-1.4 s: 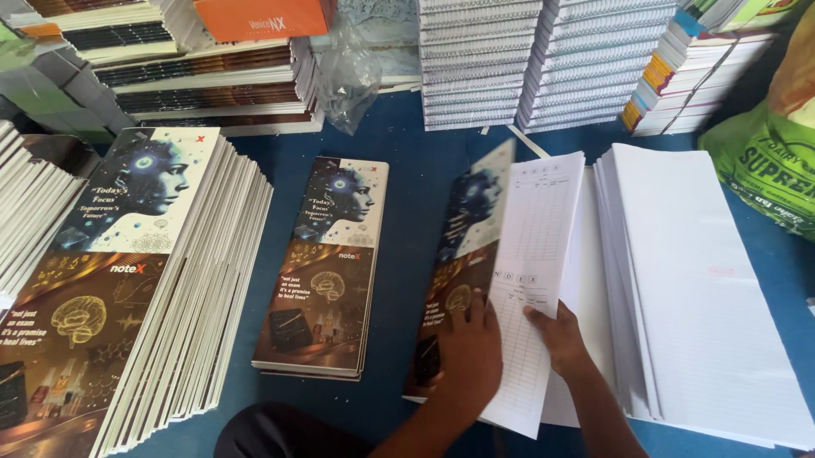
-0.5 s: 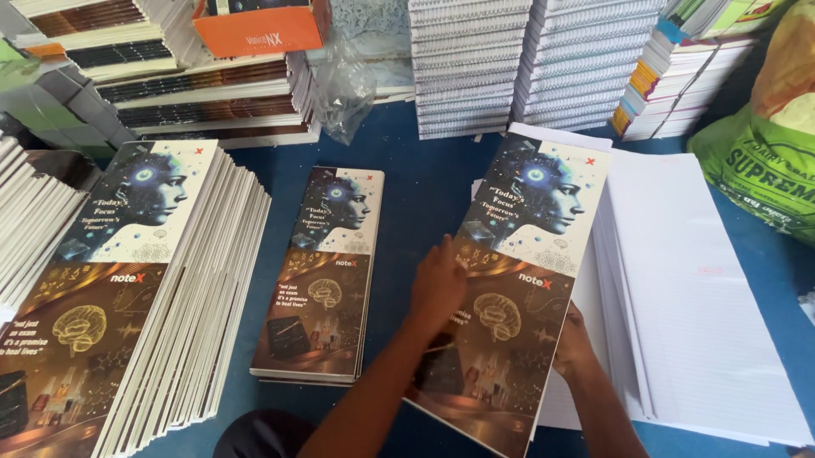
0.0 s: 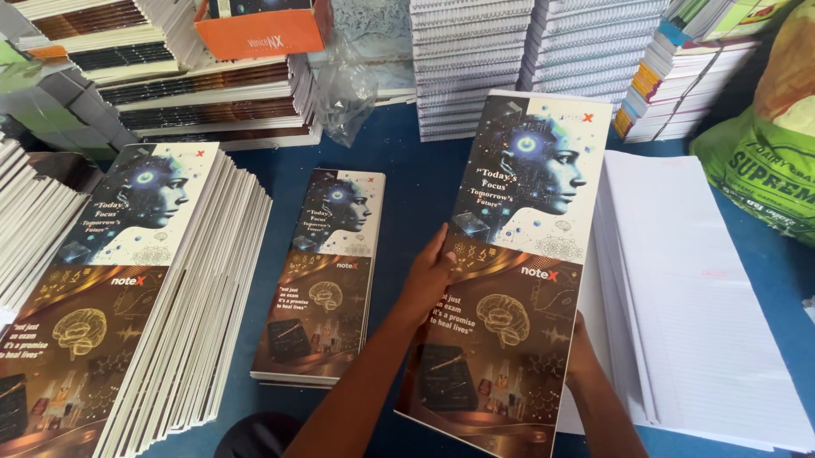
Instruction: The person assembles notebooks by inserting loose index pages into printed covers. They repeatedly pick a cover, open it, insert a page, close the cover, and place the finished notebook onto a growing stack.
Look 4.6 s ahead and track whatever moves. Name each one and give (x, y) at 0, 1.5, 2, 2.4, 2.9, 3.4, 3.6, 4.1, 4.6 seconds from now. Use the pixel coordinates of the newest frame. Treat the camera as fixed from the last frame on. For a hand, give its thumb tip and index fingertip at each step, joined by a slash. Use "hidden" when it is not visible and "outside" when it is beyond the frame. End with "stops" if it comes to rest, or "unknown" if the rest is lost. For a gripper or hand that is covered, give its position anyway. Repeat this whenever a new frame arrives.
printed noteX notebook cover: (512, 258) (515, 255) (521, 251) (522, 254) (504, 311) (497, 306) (489, 293) (386, 236) (219, 236)
left hand: (452, 250)/(445, 224) (455, 250)/(449, 223) (454, 252)/(447, 224) (462, 253)/(452, 228) (460, 297)/(458, 288) (455, 326)/(457, 305) (439, 313)/(443, 291) (304, 253)/(314, 233) (86, 266)/(101, 240)
right hand: (545, 311)/(536, 305) (543, 326)/(561, 305) (547, 325)/(556, 302) (602, 299)/(582, 281) (535, 320)/(533, 316) (524, 324)/(524, 311) (516, 317)/(514, 308) (395, 270)/(395, 263) (188, 268)/(196, 267)

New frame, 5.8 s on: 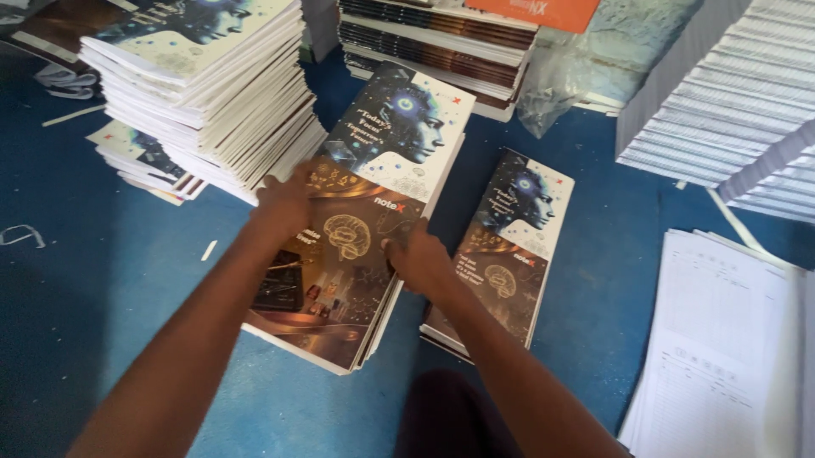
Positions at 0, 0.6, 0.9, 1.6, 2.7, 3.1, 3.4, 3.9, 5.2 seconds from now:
printed noteX notebook cover: (363, 204) (368, 204) (361, 193) (387, 172) stops
folded white index sheet: (719, 356) (719, 356) (719, 356) (719, 356) (687, 355) (682, 351) (688, 345) (656, 344) (639, 343)
left hand: (317, 208)/(300, 165) (333, 207)/(326, 187) (394, 183)/(379, 159) (637, 330)/(638, 336) (675, 456)/(688, 423) (672, 456)/(686, 423) (717, 401)/(701, 389) (641, 355)/(634, 344) (545, 338)/(537, 310)
right hand: (385, 239)/(418, 231) (398, 240)/(418, 216) (498, 266)/(517, 221) outside/(803, 437) outside outside outside/(742, 446) outside/(716, 440) outside/(703, 449)

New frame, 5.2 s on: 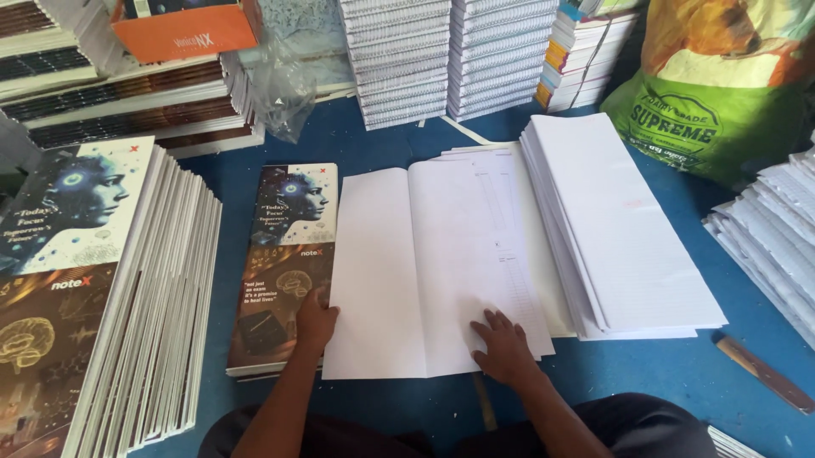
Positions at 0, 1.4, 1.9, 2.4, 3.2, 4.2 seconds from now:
folded white index sheet: (418, 267) (434, 263) (434, 263) (434, 263) (434, 263) (416, 269)
folded bundle of ruled pages: (618, 216) (625, 208) (607, 214) (591, 221) (559, 231) (499, 240)
left hand: (336, 310)/(322, 289) (556, 278)/(563, 281) (553, 257)/(570, 277) (557, 286)/(554, 274) (497, 295)/(494, 288) (347, 313)/(328, 298)
right hand: (476, 354)/(476, 322) (609, 275)/(618, 252) (570, 269)/(572, 260) (619, 270)/(655, 273) (584, 248)/(588, 243) (521, 259)/(523, 244)

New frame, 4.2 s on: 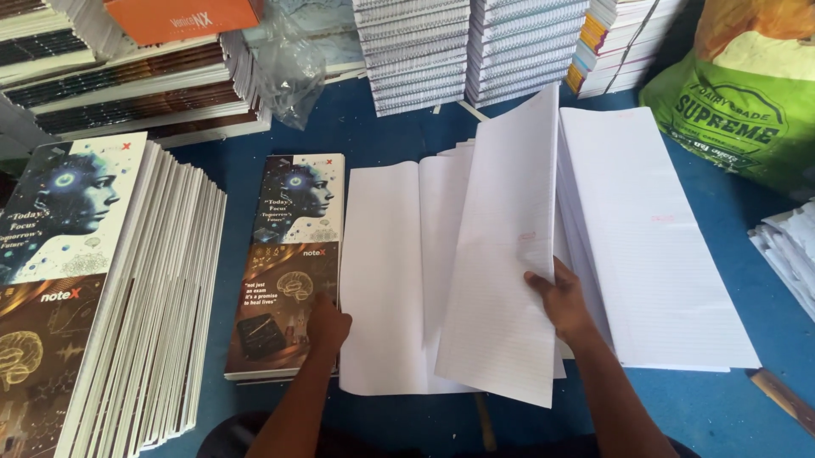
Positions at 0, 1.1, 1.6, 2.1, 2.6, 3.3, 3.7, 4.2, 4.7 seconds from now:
folded white index sheet: (418, 274) (489, 241) (502, 237) (491, 238) (489, 234) (488, 232) (485, 234) (482, 234) (479, 238)
folded bundle of ruled pages: (507, 248) (530, 301) hidden hidden hidden hidden hidden hidden hidden
left hand: (344, 316)/(326, 298) (524, 286)/(527, 266) (455, 205)/(436, 180) (438, 212)/(428, 187) (436, 208)/(428, 182) (434, 204)/(425, 179) (427, 197)/(424, 182) (428, 198)/(425, 180) (427, 200)/(431, 203)
right hand: (528, 275)/(531, 257) (521, 270)/(517, 253) (536, 252)/(530, 239) (526, 255)/(514, 242) (518, 256)/(508, 243) (517, 260)/(507, 250) (522, 258)/(507, 252) (517, 261)/(506, 255) (511, 271)/(500, 264)

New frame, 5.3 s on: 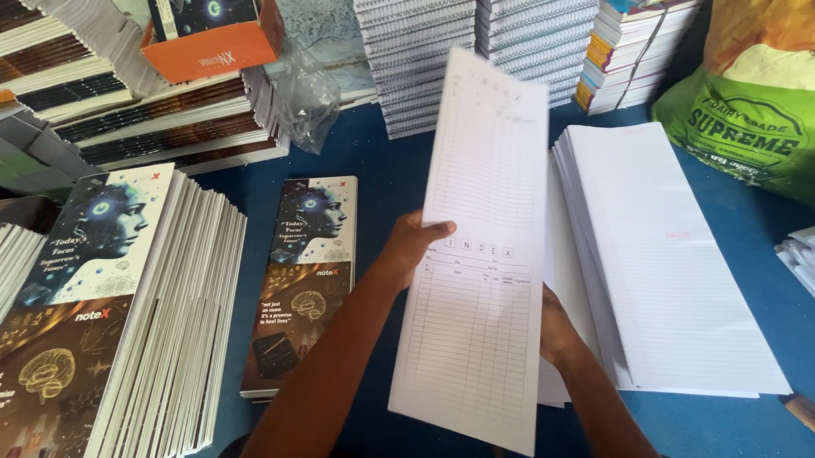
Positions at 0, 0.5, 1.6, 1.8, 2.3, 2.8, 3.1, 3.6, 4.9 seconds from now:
folded white index sheet: (478, 254) (515, 238) (482, 285) (482, 286) (481, 282) (491, 269) (490, 271) (493, 270) (498, 265)
printed noteX notebook cover: (306, 276) (306, 276) (306, 276) (306, 276) (306, 276) (304, 276) (326, 281) (351, 253) (410, 263)
left hand: (454, 226)/(454, 221) (468, 229)/(474, 213) (453, 314)/(445, 297) (451, 315)/(443, 296) (440, 309)/(438, 305) (366, 335)/(334, 315) (375, 335)/(362, 311) (375, 296)/(370, 295) (438, 316)/(433, 303)
right hand: (518, 275)/(508, 272) (582, 275)/(532, 266) (508, 312)/(515, 305) (505, 311)/(510, 315) (507, 305)/(514, 288) (516, 299)/(522, 282) (514, 300)/(518, 284) (517, 297)/(525, 276) (523, 294)/(527, 279)

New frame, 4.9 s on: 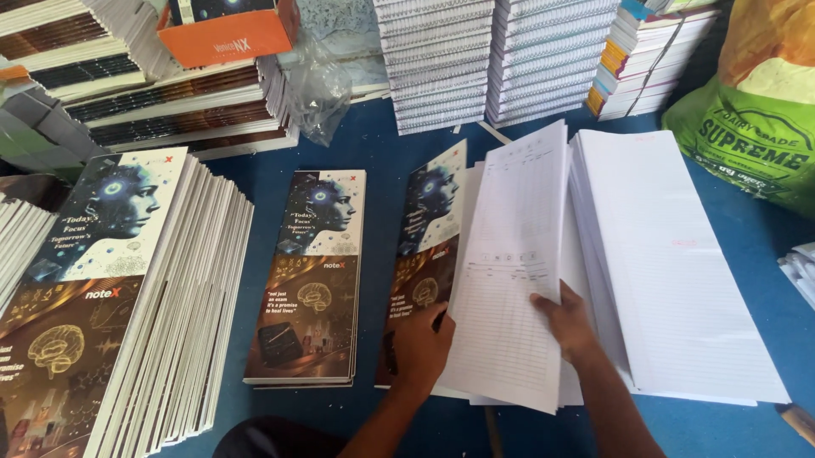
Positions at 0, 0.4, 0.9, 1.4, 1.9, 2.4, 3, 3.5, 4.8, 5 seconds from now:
folded white index sheet: (509, 267) (525, 272) (556, 308) (516, 84) hidden hidden hidden hidden hidden hidden
printed noteX notebook cover: (424, 261) (462, 260) (501, 249) (486, 245) (485, 239) (485, 237) (486, 239) (493, 242) (481, 283) (482, 285)
left hand: (449, 315)/(444, 302) (493, 331)/(488, 321) (535, 330)/(525, 324) (432, 239)/(420, 212) (426, 235)/(414, 209) (427, 234)/(416, 208) (428, 235)/(418, 211) (436, 240)/(423, 215) (439, 275)/(424, 262) (439, 305)/(427, 288)
right hand: (534, 298)/(538, 283) (519, 300)/(519, 287) (540, 291)/(536, 273) (533, 291)/(526, 278) (534, 299)/(528, 283) (535, 298)/(530, 282) (537, 294)/(526, 282) (536, 314)/(539, 302) (512, 303)/(517, 281) (514, 307)/(517, 290)

